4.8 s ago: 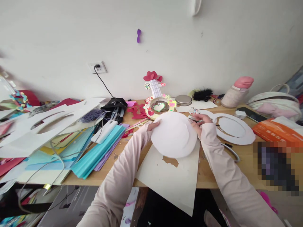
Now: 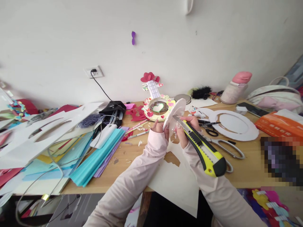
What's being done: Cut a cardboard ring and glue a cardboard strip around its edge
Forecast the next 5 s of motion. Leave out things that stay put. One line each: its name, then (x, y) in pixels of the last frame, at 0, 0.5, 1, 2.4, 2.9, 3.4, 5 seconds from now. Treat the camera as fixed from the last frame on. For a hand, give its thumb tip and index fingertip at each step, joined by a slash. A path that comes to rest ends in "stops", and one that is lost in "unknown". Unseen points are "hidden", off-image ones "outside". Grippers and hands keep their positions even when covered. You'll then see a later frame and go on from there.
yellow and black utility knife: (201, 146) (199, 146) (198, 145) (189, 147) (189, 146) (184, 147) (190, 143)
left hand: (170, 126)/(167, 127) (172, 126)/(166, 131) (170, 124)/(166, 128) (165, 118)/(160, 128) (162, 116)/(160, 126) (159, 115)/(158, 124) (161, 121)/(159, 125)

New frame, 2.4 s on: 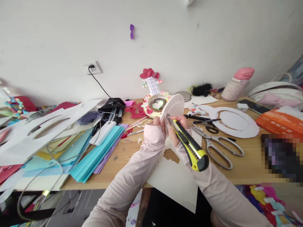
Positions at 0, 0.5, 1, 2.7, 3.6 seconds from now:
white cardboard disc: (172, 112) (171, 113) (171, 113) (176, 117) (177, 118)
left hand: (165, 115)/(160, 126) (162, 113)/(160, 123) (159, 112)/(158, 121) (161, 118)/(159, 122) (162, 118)/(162, 124)
right hand: (169, 127)/(171, 121) (166, 128)/(169, 122) (165, 131)/(166, 124) (168, 126)/(170, 121) (169, 126)/(170, 121)

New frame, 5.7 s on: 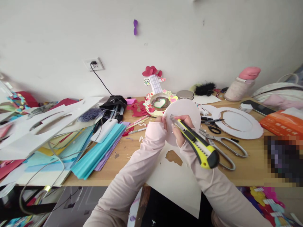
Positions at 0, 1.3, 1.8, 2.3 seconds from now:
white cardboard disc: (182, 120) hidden (180, 119) (181, 114)
yellow and black utility knife: (197, 143) (198, 139) (203, 128) (209, 118)

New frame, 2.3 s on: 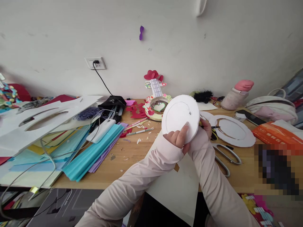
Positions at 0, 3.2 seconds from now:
white cardboard disc: (180, 119) (184, 125)
yellow and black utility knife: (206, 125) (205, 144)
left hand: (185, 141)/(186, 124) (169, 122)/(169, 127)
right hand: (200, 119)/(197, 117) (177, 124)/(181, 124)

